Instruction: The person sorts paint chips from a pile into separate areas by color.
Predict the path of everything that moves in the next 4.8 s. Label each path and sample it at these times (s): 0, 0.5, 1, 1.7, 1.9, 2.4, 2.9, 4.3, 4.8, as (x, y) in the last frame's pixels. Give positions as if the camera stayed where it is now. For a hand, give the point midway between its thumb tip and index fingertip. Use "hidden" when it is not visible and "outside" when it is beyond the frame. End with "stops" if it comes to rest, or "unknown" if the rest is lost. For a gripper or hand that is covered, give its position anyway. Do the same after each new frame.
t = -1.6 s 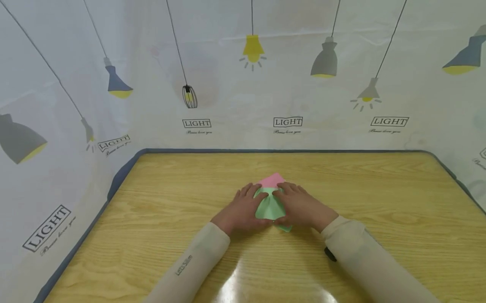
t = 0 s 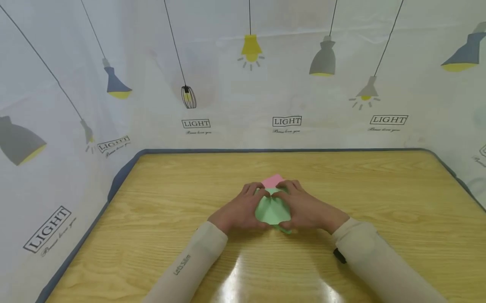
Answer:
green square paint chip: (273, 207) (291, 220) (326, 244) (339, 255) (337, 255) (333, 252) stops
left hand: (269, 209) (285, 222) (317, 246) (331, 254) (330, 251) (307, 230) (279, 199) stops
right hand: (274, 208) (293, 220) (322, 243) (335, 253) (335, 253) (322, 230) (291, 206) (280, 202) (282, 200)

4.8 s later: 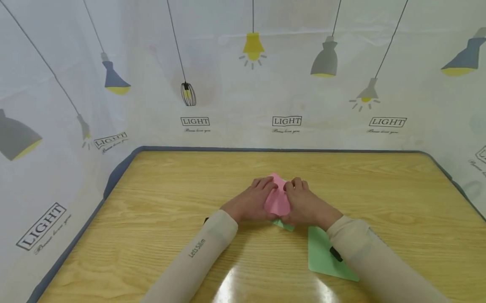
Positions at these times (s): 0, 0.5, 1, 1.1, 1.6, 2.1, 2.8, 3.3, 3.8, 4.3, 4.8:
pink square paint chip: (277, 201) (276, 203) (256, 215) (251, 220) (229, 240) (225, 247) stops
left hand: (278, 199) (276, 200) (255, 217) (251, 221) (232, 240) (228, 245) (228, 245) (254, 222) (280, 205) (288, 206) (289, 204)
right hand: (281, 200) (277, 203) (260, 218) (255, 222) (234, 241) (231, 245) (232, 244) (253, 225) (287, 206) (291, 208) (292, 207)

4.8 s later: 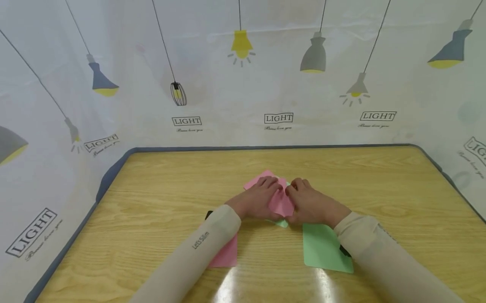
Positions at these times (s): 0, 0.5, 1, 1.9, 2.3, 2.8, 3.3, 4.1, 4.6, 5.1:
pink square paint chip: (281, 200) (279, 201) (266, 203) (228, 240) (224, 244) (224, 245) (219, 245) stops
pink square paint chip: (264, 180) (264, 180) (264, 180) (264, 180) (264, 180) (264, 180) (264, 180) (268, 189) stops
left hand: (283, 201) (280, 200) (266, 201) (232, 238) (227, 240) (227, 242) (236, 219) (265, 191) stops
right hand: (285, 203) (283, 203) (268, 206) (233, 241) (230, 243) (231, 241) (243, 222) (275, 191) stops

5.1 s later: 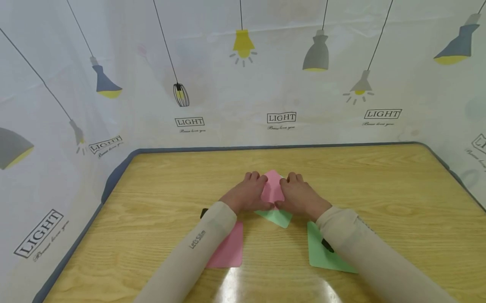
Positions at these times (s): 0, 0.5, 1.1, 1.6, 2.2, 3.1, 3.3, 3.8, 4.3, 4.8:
pink square paint chip: (273, 188) (271, 190) (272, 190) (269, 191) (246, 209) (227, 241) stops
left hand: (269, 192) (269, 192) (271, 195) (266, 195) (242, 214) (225, 243) (225, 244) (228, 238) (249, 207) (269, 196)
right hand: (278, 192) (273, 191) (271, 191) (269, 190) (248, 213) (236, 241) (238, 243) (238, 241) (260, 213) (277, 196)

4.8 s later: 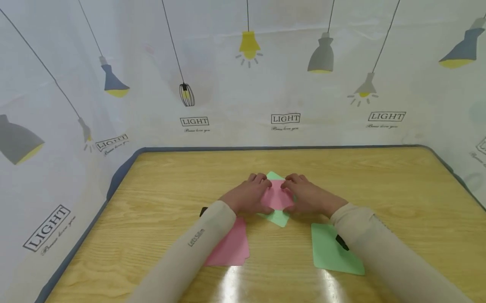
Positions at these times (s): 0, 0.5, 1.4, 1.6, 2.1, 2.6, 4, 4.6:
pink square paint chip: (276, 195) (276, 195) (277, 196) (276, 197) (276, 199) (273, 200) (229, 242) (229, 243)
left hand: (272, 196) (275, 196) (275, 197) (274, 196) (275, 199) (273, 201) (230, 241) (230, 239)
right hand: (280, 196) (277, 197) (278, 196) (277, 197) (275, 198) (273, 200) (236, 241) (236, 241)

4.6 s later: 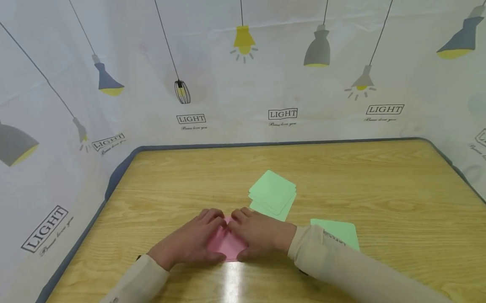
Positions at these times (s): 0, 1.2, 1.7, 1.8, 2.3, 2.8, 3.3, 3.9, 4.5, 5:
green square paint chip: (273, 190) (271, 190) (273, 190) (272, 190) (271, 191) (271, 193) (276, 195) (285, 199) (307, 222) (330, 241)
left hand: (228, 236) (265, 187) (273, 185) (273, 186) (272, 188) (272, 193) (275, 194) (283, 199) (301, 221) (319, 237)
right hand: (234, 237) (274, 191) (275, 191) (275, 191) (274, 189) (274, 192) (278, 192) (284, 198) (307, 220) (325, 237)

